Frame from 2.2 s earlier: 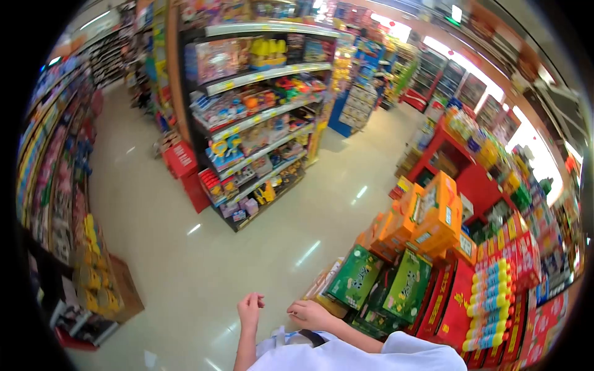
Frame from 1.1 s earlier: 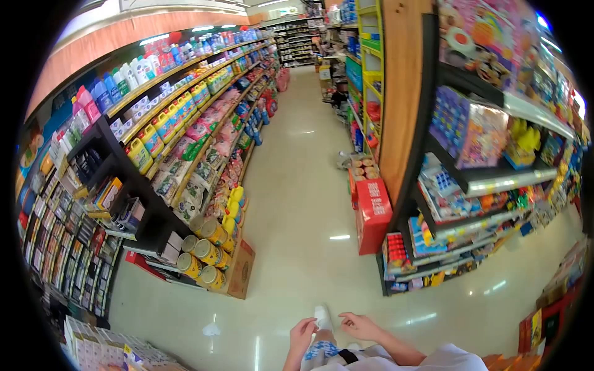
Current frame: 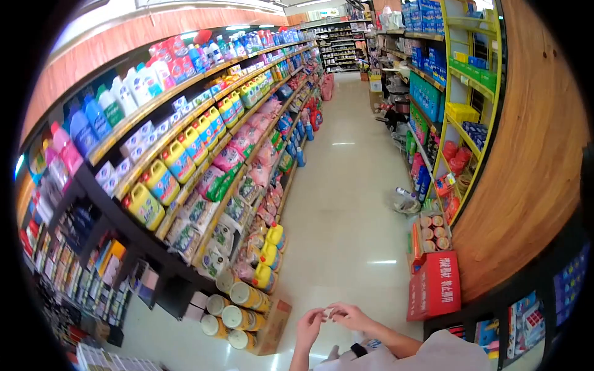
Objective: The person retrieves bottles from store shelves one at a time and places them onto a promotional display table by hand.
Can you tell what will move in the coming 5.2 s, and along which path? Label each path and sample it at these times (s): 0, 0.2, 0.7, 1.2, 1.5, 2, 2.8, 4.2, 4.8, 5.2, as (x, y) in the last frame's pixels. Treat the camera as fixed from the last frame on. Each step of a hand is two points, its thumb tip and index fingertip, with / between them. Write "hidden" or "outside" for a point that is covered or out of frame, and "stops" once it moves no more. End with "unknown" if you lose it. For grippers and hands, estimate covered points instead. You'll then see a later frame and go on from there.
left hand: (320, 315)/(323, 310) (324, 267)/(328, 264) (326, 220)/(329, 219) (315, 174)/(318, 174) (328, 148)/(330, 149) (322, 131)/(324, 132) (316, 101)/(317, 102) (271, 79)/(267, 79) (269, 84)/(265, 84) (271, 84)/(266, 85)
right hand: (335, 315)/(329, 307) (351, 275)/(346, 267) (346, 221)/(343, 218) (323, 171)/(319, 170) (333, 143)/(332, 143) (330, 131)/(328, 132) (329, 107)/(328, 108) (279, 78)/(277, 76) (273, 81)/(270, 79) (274, 78)/(271, 78)

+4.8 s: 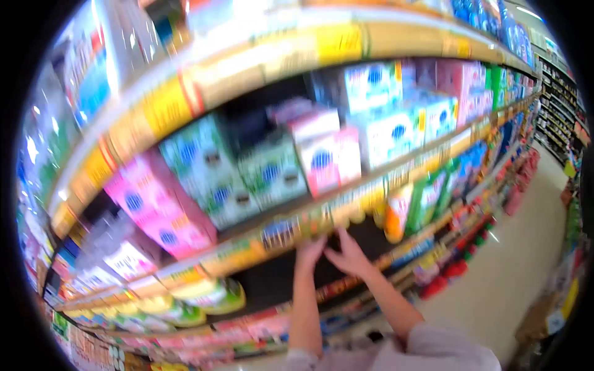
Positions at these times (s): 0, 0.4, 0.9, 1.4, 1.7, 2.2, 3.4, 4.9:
yellow detergent bottle with red cap and blue label: (319, 231) (326, 231) (344, 274) outside outside hidden hidden hidden
left hand: (323, 232)/(311, 218) (332, 237)/(315, 223) (348, 279)/(339, 268) outside outside outside unknown
right hand: (325, 249)/(332, 223) (328, 252)/(340, 220) (341, 289)/(344, 254) outside unknown

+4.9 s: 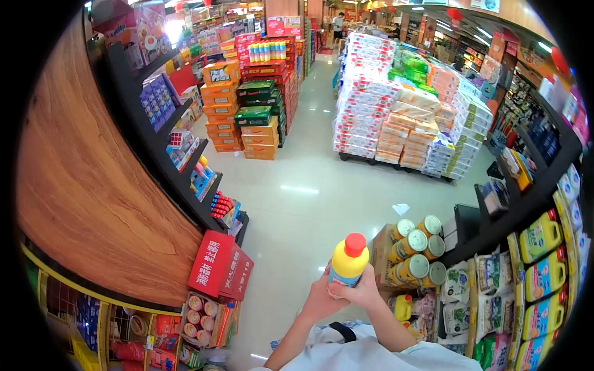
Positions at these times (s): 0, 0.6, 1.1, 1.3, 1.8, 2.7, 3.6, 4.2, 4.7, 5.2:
yellow detergent bottle with red cap and blue label: (348, 264) (332, 151) (327, 115) (321, 103) (305, 78) (303, 62) (286, 52) (275, 50) stops
left hand: (352, 295)/(346, 273) (341, 191)/(335, 179) (337, 143)/(332, 137) (331, 130)/(326, 124) (315, 100)/(312, 95) (310, 78)/(307, 78) (287, 61)/(285, 59) (275, 60)/(273, 58) stops
right hand: (329, 287)/(333, 265) (325, 164)/(325, 150) (322, 126)/(321, 118) (316, 111)/(316, 106) (301, 85)/(302, 83) (301, 66)/(302, 64) (286, 58)/(285, 58) (275, 52)/(276, 50) (276, 57)/(276, 53) (276, 58)/(276, 55)

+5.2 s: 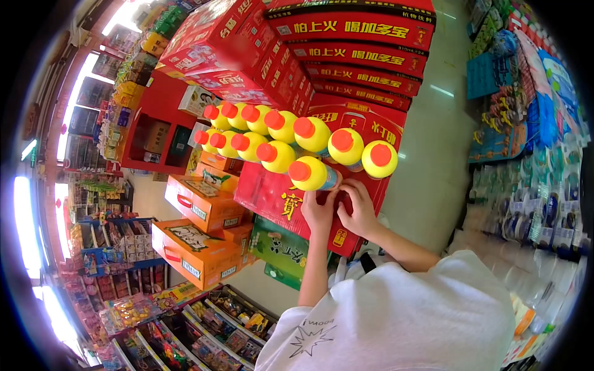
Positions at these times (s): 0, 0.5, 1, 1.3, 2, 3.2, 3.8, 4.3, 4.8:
left hand: (333, 190)/(322, 183) (330, 189)/(319, 187) (330, 191)/(319, 186) (321, 250)/(312, 245) outside outside outside outside outside
right hand: (342, 204)/(343, 187) (338, 209)/(340, 183) (338, 208)/(336, 191) (337, 213)/(336, 209) outside outside outside outside outside

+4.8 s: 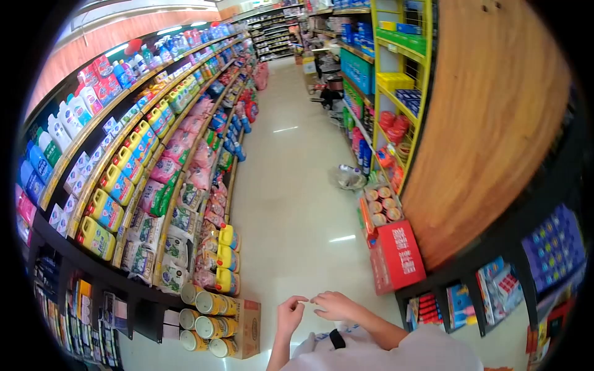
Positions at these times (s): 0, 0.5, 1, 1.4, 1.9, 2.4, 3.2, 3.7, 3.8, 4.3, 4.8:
left hand: (301, 305)/(307, 301) (266, 248)/(270, 244) (246, 187)/(249, 183) (241, 175)/(244, 172) (241, 136)/(244, 133) (233, 123)/(235, 121) (227, 100)/(228, 98) (226, 90)/(227, 90) (228, 88)/(230, 87) (215, 78)/(216, 76) (206, 76)/(204, 76)
right hand: (316, 312)/(314, 303) (295, 262)/(293, 258) (268, 194)/(268, 191) (257, 173)/(257, 173) (247, 135)/(247, 136) (245, 116)/(246, 117) (240, 94)/(241, 95) (236, 92)/(236, 93) (238, 89)/(239, 90) (227, 80)/(227, 80) (207, 73)/(206, 72)

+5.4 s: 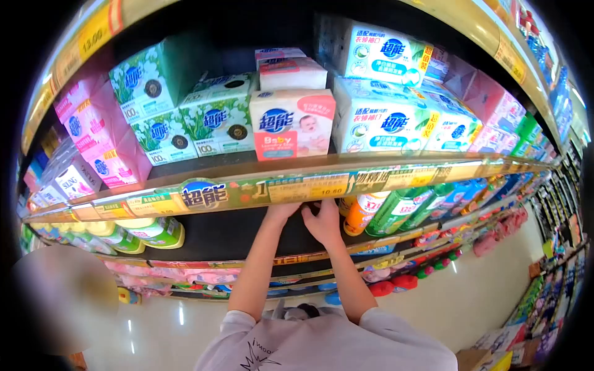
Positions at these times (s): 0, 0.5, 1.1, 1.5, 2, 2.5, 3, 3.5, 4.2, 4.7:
yellow detergent bottle with red cap and blue label: (297, 201) (308, 209) (228, 330) outside outside hidden hidden hidden hidden hidden
left hand: (310, 187)/(304, 173) (293, 220)/(289, 196) (243, 325)/(229, 308) outside outside outside outside/(93, 368) unknown
right hand: (305, 205)/(313, 190) (300, 223)/(312, 198) (229, 336)/(217, 314) outside outside unknown

